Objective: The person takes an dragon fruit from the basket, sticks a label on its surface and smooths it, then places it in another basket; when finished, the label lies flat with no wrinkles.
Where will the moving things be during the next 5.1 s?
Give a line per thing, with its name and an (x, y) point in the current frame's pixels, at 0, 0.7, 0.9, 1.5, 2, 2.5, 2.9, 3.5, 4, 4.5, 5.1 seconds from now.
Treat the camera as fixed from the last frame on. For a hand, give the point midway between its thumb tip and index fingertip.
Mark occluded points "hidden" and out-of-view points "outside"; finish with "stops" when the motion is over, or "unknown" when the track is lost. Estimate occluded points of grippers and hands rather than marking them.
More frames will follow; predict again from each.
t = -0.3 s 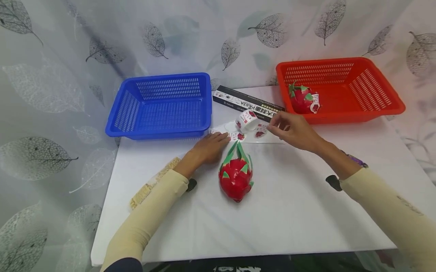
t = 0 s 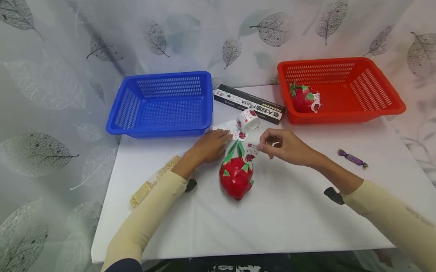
white sticker label with red fruit print: (251, 153) (240, 182) (239, 182) (240, 181) (239, 182) (239, 181) (239, 180) (239, 180) (237, 181) (235, 180) (240, 178)
left hand: (231, 141) (239, 158) (243, 168) (243, 173) (243, 169) (245, 168) (244, 176) (243, 171) (225, 142) (221, 138) (217, 135)
right hand: (262, 149) (250, 175) (249, 175) (248, 173) (248, 166) (242, 170) (240, 172) (239, 172) (231, 175) stops

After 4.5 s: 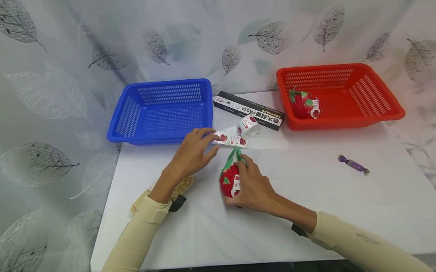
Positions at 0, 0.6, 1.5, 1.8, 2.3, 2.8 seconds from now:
red dragon fruit with green tips: (234, 181) (235, 178) (318, 96) (345, 82) (344, 85) (334, 101)
white sticker label with red fruit print: (236, 187) (241, 184) (334, 101) (358, 81) (353, 86) (342, 100)
right hand: (231, 181) (232, 181) (318, 97) (346, 80) (345, 87) (336, 100)

